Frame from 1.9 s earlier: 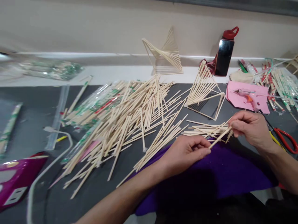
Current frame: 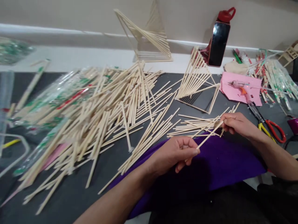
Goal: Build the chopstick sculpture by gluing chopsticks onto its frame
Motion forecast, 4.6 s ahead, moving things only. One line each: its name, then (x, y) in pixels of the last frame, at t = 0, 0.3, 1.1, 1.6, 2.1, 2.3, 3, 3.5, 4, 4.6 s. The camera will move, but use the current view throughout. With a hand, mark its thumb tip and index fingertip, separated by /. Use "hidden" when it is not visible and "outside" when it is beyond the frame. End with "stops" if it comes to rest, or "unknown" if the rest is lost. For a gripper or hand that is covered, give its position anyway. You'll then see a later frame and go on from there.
bare wooden chopstick: (210, 135) (207, 136) (202, 130) (203, 124) (200, 116) (198, 113) (197, 121) (196, 123) stops
left hand: (141, 152)/(136, 154) (140, 151)/(133, 153) (136, 156)/(132, 155) (137, 146)/(132, 147) (135, 142)/(134, 145) (134, 141)/(133, 142) (84, 125)/(79, 131) (80, 136)/(79, 140) (79, 115)/(68, 116) (47, 106)/(44, 115)
right hand: (163, 124)/(162, 130) (160, 125)/(152, 121) (159, 121)/(156, 125) (167, 113)/(162, 110) (167, 117)/(165, 116) (169, 118)/(168, 117) (168, 122)/(167, 121) (165, 124)/(164, 124) (164, 125)/(162, 126) (163, 125)/(161, 127)

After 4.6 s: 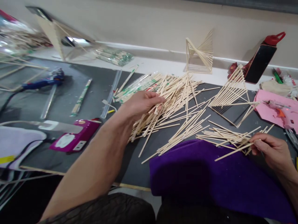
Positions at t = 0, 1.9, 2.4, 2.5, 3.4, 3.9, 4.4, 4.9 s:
bare wooden chopstick: (236, 151) (237, 152) (259, 179) stops
bare wooden chopstick: (158, 98) (157, 89) (208, 111) (221, 114) (227, 118) (225, 118) (215, 120) (209, 127)
left hand: (106, 102)/(103, 107) (96, 101)/(92, 100) (147, 108)/(145, 108) (158, 112)/(156, 112) (168, 122)/(166, 121) (168, 121)/(165, 118) (160, 113)/(156, 110) (164, 117)/(159, 115)
right hand: (192, 142)/(188, 143) (188, 138)/(185, 132) (177, 135)/(169, 132) (171, 129)/(164, 125) (166, 132)/(167, 138) (165, 131)/(166, 134) (173, 133)/(172, 140) (245, 109)/(247, 118)

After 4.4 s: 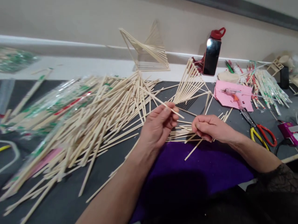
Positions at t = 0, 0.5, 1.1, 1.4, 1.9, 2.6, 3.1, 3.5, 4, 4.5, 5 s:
bare wooden chopstick: (167, 106) (166, 114) (175, 117) (192, 120) (208, 110) (206, 104) (208, 105) (211, 106) (212, 107) (227, 99) (224, 100)
left hand: (118, 111)/(115, 109) (123, 114)/(121, 113) (127, 115)/(126, 123) (135, 122)/(136, 132) (137, 126)/(139, 125) (133, 123)/(133, 126) (134, 123)/(133, 129) (136, 125)/(135, 132) (136, 125)/(135, 131) (127, 122)/(131, 111) (129, 113)/(131, 107)
right hand: (136, 128)/(136, 135) (183, 92)/(186, 100) (186, 67)/(183, 69) (139, 106)/(136, 104) (152, 89)/(149, 98) (157, 87)/(157, 91) (161, 86)/(163, 93) (164, 88)/(163, 93) (164, 93)/(162, 93) (183, 75)/(179, 85) (180, 75)/(177, 85)

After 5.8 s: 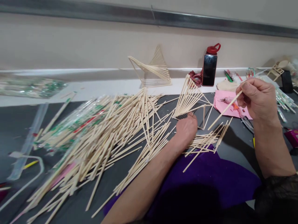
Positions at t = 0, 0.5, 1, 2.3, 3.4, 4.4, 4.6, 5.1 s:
bare wooden chopstick: (226, 110) (254, 98) (262, 97) (227, 109) (178, 97) (167, 96) (168, 96) (170, 97)
left hand: (132, 123)/(133, 121) (132, 116)/(136, 112) (162, 74)/(162, 78) (156, 127)/(154, 128) (127, 118)/(124, 114) (128, 115)/(126, 113) stops
right hand: (179, 85)/(177, 94) (210, 72)/(206, 82) (222, 68)/(215, 80) (158, 101)/(162, 107) (143, 97)/(141, 99) (138, 101)/(138, 105) stops

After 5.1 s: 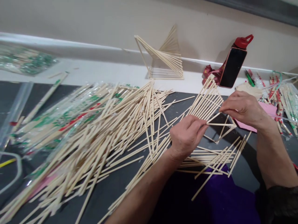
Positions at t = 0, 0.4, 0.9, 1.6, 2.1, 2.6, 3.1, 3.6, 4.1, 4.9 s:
bare wooden chopstick: (212, 119) (218, 119) (226, 119) (223, 123) (222, 124) (219, 117) (218, 116) (221, 119) (220, 121) (215, 116)
right hand: (161, 112)/(158, 115) (163, 110)/(161, 112) (171, 105)/(168, 105) (165, 105)/(160, 107) stops

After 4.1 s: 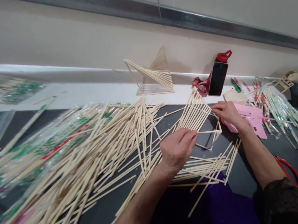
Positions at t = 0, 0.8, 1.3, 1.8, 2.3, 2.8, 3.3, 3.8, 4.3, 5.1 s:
bare wooden chopstick: (203, 122) (197, 118) (195, 116) (198, 117) (201, 121) (201, 121) (203, 125) (211, 129) (221, 155) (239, 193)
left hand: (136, 135)/(137, 134) (136, 136)/(137, 134) (136, 136)/(137, 134) (136, 136)/(137, 134) (136, 136)/(137, 134) (136, 136)/(138, 134) (135, 136)/(137, 134) (136, 137)/(138, 135) (136, 138)/(141, 131) (164, 154)/(161, 148)
right hand: (153, 112)/(149, 113) (154, 112)/(149, 114) (152, 112)/(149, 113) (153, 112)/(149, 113) (152, 112)/(148, 114) (152, 113)/(148, 114) (153, 112)/(149, 114) (157, 106)/(158, 108) (170, 108)/(170, 110) (195, 126)/(194, 130)

